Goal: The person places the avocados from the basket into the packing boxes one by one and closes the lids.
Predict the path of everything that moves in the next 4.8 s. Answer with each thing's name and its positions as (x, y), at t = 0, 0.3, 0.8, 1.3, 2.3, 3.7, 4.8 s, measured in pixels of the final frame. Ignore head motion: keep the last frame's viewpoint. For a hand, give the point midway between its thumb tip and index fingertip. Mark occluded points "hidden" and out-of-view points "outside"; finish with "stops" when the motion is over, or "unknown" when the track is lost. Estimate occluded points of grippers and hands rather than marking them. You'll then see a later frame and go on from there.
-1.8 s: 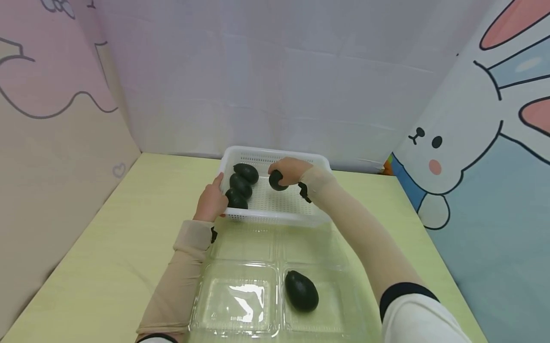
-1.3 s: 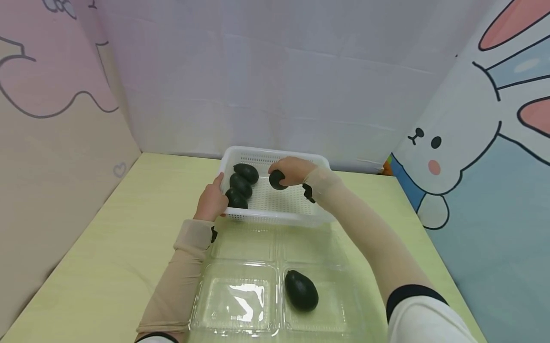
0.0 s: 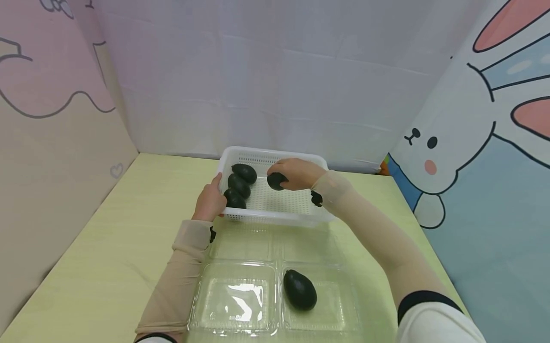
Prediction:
dark green avocado: (278, 180) (279, 180) (281, 181) (280, 184) (281, 189) (290, 196) (293, 203)
right hand: (273, 181) (274, 181) (277, 182) (276, 185) (278, 190) (288, 200) (292, 206)

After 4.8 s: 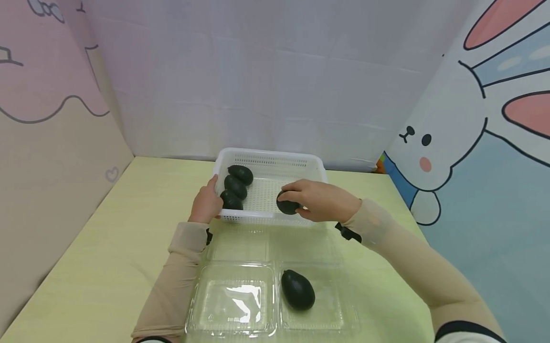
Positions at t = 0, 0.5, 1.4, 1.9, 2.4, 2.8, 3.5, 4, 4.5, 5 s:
dark green avocado: (289, 203) (292, 206) (295, 216) (298, 218) (298, 221) (298, 224) (298, 228) (300, 234) (300, 238) (303, 243)
right hand: (287, 206) (291, 210) (294, 220) (296, 222) (297, 225) (297, 227) (298, 232) (298, 236) (299, 240) (302, 246)

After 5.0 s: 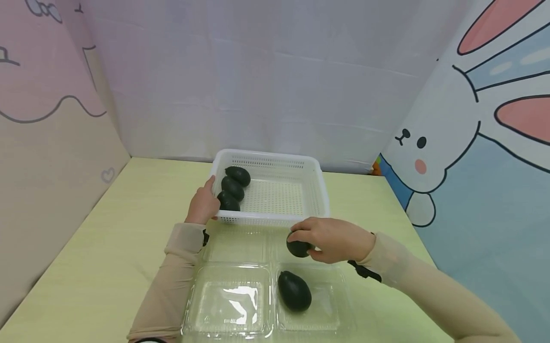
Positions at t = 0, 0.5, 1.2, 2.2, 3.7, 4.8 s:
dark green avocado: (300, 244) (303, 247) (309, 258) (315, 269) (320, 287) (323, 296)
right hand: (299, 247) (301, 251) (306, 262) (313, 272) (314, 288) (316, 283)

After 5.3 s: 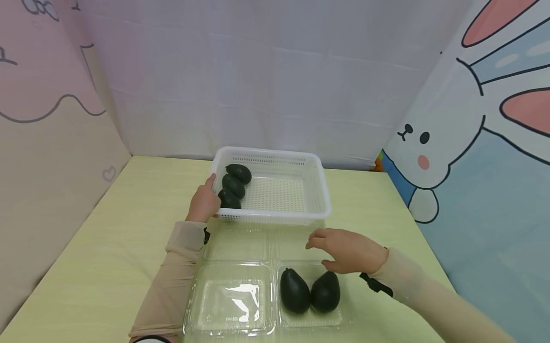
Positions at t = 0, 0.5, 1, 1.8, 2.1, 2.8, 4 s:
right hand: (314, 257) (304, 244) (300, 235) (293, 228) (292, 226) (285, 221) (272, 210)

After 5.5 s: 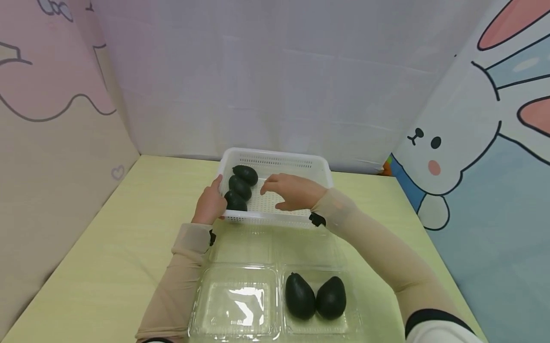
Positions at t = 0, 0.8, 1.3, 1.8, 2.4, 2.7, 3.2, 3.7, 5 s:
right hand: (267, 202) (257, 197) (253, 193) (250, 194) (246, 195) (244, 196) (244, 196) (239, 196) (230, 198)

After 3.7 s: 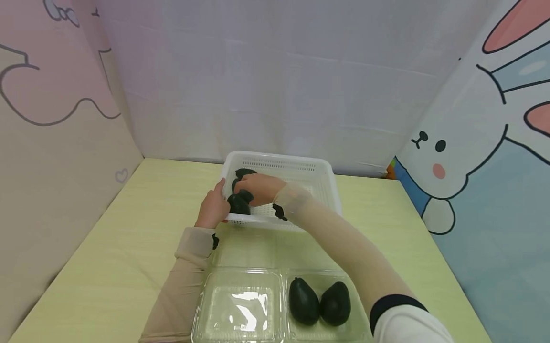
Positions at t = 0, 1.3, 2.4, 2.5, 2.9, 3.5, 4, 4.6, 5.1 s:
right hand: (242, 200) (233, 201) (230, 206) (230, 206) (234, 206) (234, 209) (234, 210) (236, 210) (241, 206)

